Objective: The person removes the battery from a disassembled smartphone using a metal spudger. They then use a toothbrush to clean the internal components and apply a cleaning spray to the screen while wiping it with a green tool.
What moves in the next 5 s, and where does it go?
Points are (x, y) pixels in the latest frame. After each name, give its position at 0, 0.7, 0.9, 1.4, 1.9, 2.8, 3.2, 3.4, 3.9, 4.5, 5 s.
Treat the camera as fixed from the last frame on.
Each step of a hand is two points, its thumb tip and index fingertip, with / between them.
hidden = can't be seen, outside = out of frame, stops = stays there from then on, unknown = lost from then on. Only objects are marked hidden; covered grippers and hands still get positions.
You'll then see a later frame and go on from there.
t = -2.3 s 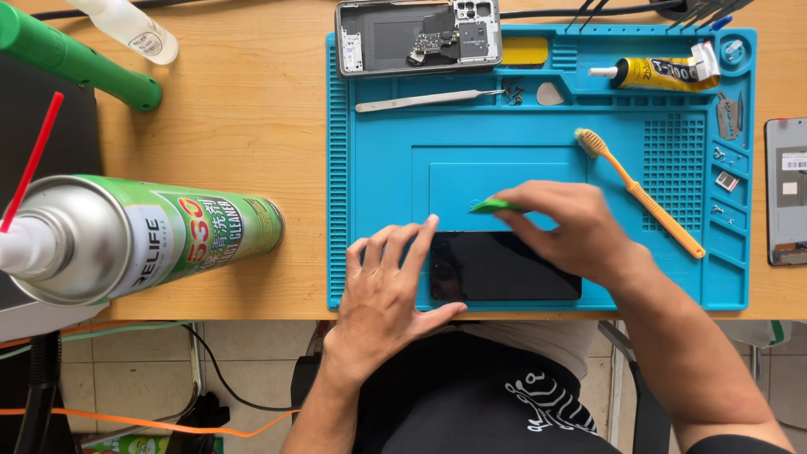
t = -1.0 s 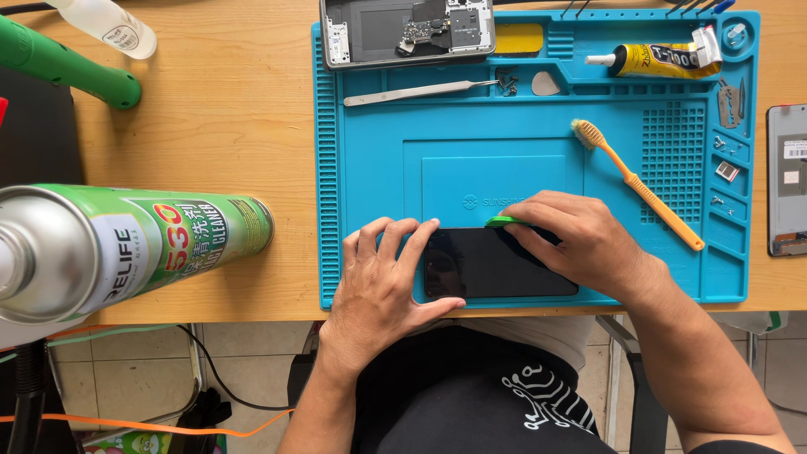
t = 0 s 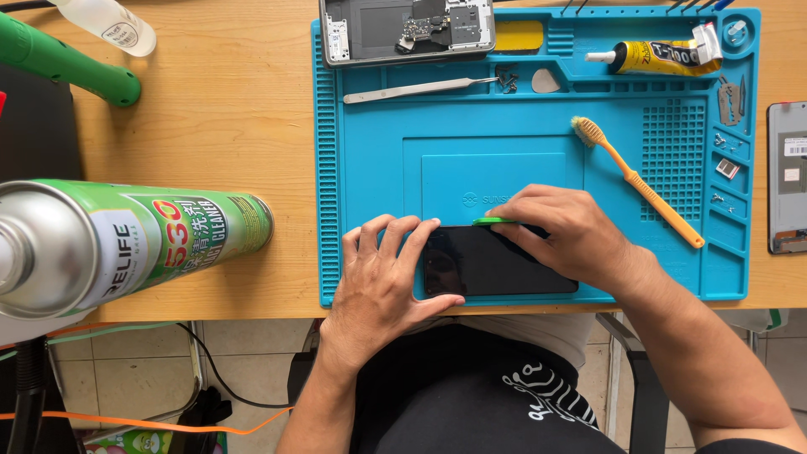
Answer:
black phone screen panel: (501, 260) (504, 264) (509, 268) (515, 276) (517, 289) (518, 290) (519, 288) (520, 289) (522, 292) (513, 268) (511, 269)
green-handled metal pry blade: (496, 221) (502, 218) (509, 222) (517, 234) (518, 262) (520, 261) (521, 261) (520, 266) (524, 269) (519, 236) (509, 233)
left hand: (465, 299)/(433, 222) (465, 299)/(438, 228) (462, 296)/(441, 235) (454, 283)/(477, 273) (462, 279)/(485, 286) (460, 278)/(487, 280) (464, 277)/(487, 277) (463, 276)/(486, 276) (463, 278)/(491, 288) (476, 284)/(483, 234) (480, 298)/(485, 230)
right hand: (494, 230)/(487, 219) (504, 231)/(494, 218) (510, 236)/(499, 224) (519, 252)/(506, 241) (521, 279)/(511, 266) (521, 277)/(509, 263) (522, 276)/(513, 260) (524, 281)/(518, 263) (524, 286)/(515, 272) (527, 239)/(515, 235) (516, 233)/(503, 229)

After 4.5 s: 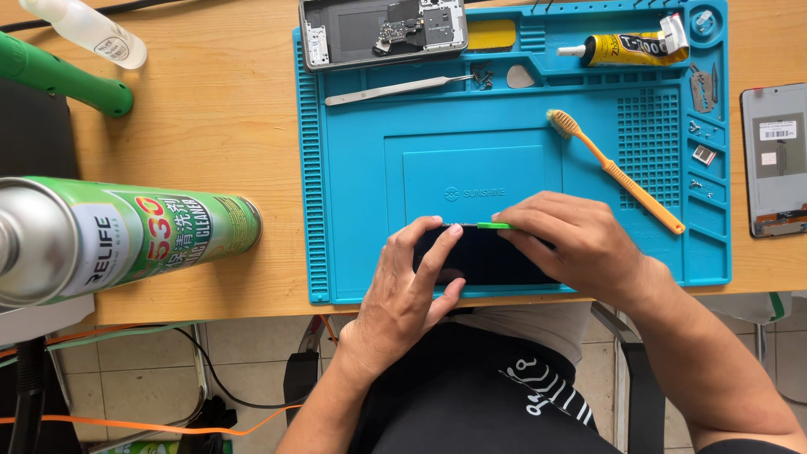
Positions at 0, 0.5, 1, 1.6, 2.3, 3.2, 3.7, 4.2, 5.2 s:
green-handled metal pry blade: (497, 226) (488, 223) (486, 217) stops
left hand: (460, 276)/(460, 224) (465, 289)/(464, 221) (472, 298)/(464, 215) stops
right hand: (505, 228)/(493, 224) (495, 224)/(482, 220) (495, 216)/(483, 212) (494, 216)/(484, 213) (494, 212)/(482, 209) (484, 212)/(473, 208) (491, 212)/(482, 210) (492, 216)/(488, 217) (489, 220)/(482, 219)

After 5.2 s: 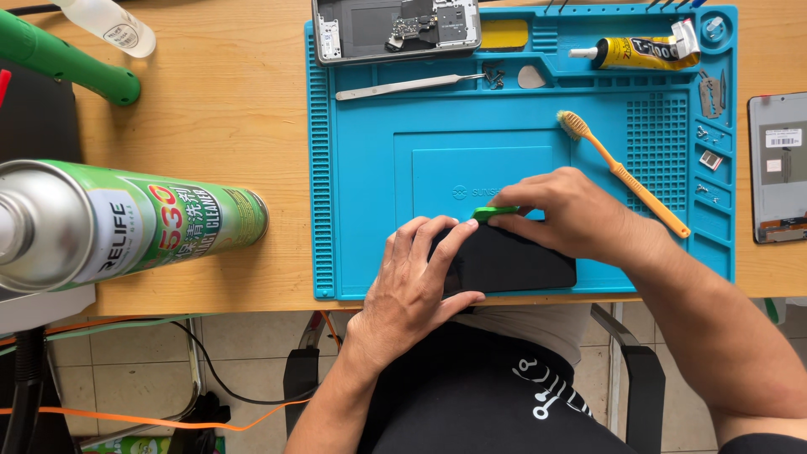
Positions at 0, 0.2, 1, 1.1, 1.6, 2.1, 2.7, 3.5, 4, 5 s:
black phone screen panel: (499, 257) (502, 261) (506, 276) (507, 277) (508, 278) (509, 280) (513, 280) (525, 281) (525, 281) (530, 278)
green-handled metal pry blade: (493, 214) (499, 216) (511, 246) (512, 247) (512, 248) (513, 253) (544, 233) (542, 156) stops
yellow plastic pry card: (503, 34) (503, 34) (503, 34) (503, 34) (503, 34) (503, 34) (503, 34) (503, 34) (498, 35) (654, 112)
left hand: (475, 297)/(475, 221) (478, 294)/(481, 235) (479, 275)/(484, 272) (475, 273)/(486, 272) (461, 271)/(490, 268) (465, 274)/(492, 270) (464, 274)/(491, 269) (461, 272)/(492, 272) (461, 273)/(491, 274) (487, 272)/(491, 273)
right hand: (497, 220)/(490, 218) (507, 220)/(491, 218) (513, 263)/(511, 254) (513, 263)/(511, 255) (515, 266)/(509, 255) (516, 270)/(511, 258) (551, 246)/(545, 229) (524, 41)/(527, 34) (524, 40)/(522, 8) (651, 149)/(696, 87)

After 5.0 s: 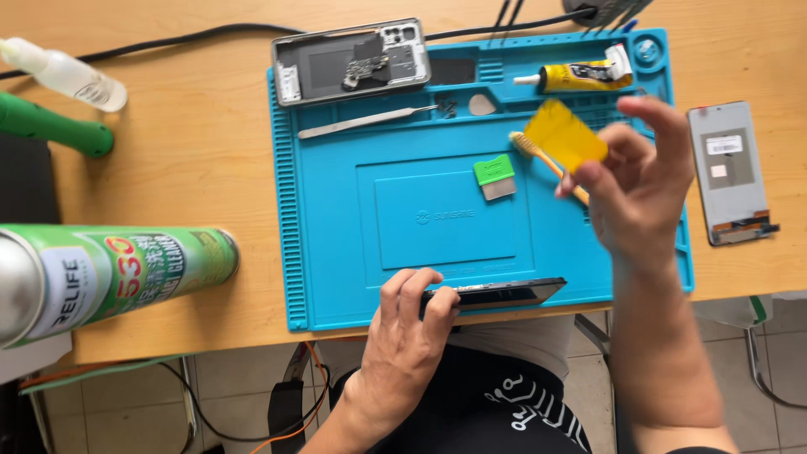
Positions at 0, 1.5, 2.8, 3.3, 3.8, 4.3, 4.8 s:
black phone screen panel: (488, 295) (493, 295) (494, 297) (492, 297) (456, 269) stops
yellow plastic pry card: (566, 137) (538, 316) (485, 314) (483, 299) (496, 262) (474, 251) (451, 244)
left hand: (448, 293)/(450, 293) (443, 292)/(452, 299) (445, 297)/(454, 304) (449, 294)/(452, 294) (428, 264)/(401, 228) stops
right hand: (582, 167)/(613, 109) (540, 321)/(546, 314) (488, 321)/(485, 311) (488, 301)/(484, 287) (488, 255)/(485, 252) (469, 241)/(470, 251) (447, 235)/(452, 247)

